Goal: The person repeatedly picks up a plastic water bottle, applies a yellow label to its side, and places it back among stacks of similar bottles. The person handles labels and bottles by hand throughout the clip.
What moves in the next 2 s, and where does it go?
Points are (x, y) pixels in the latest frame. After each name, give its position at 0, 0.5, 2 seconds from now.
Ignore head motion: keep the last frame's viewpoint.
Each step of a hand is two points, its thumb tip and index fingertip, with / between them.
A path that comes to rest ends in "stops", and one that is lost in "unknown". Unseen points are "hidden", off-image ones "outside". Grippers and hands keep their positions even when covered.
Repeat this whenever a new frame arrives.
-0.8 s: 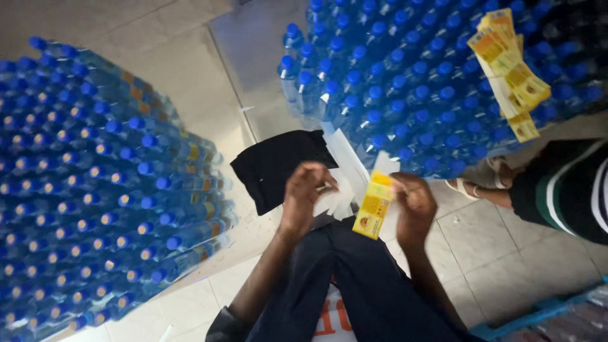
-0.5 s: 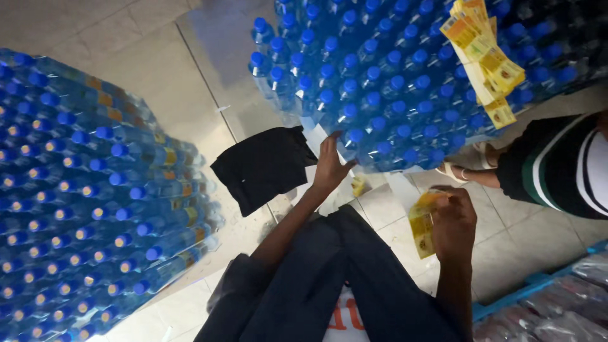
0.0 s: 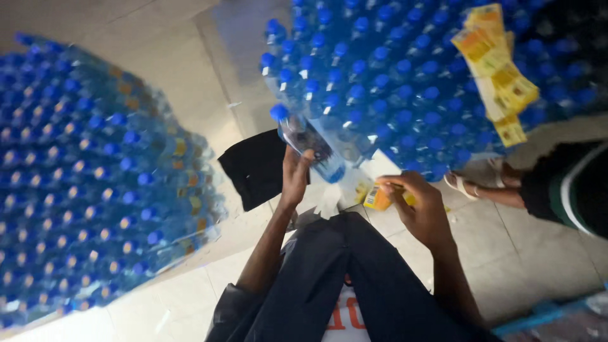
yellow label: (385, 198) (296, 204) (291, 210)
clear water bottle with blue cap: (309, 144) (276, 171) (266, 181)
left hand: (312, 147)/(305, 129) (252, 178)/(266, 165) (271, 217)/(269, 167)
right hand: (381, 188)/(378, 179) (286, 199)/(281, 193) (274, 213)/(272, 198)

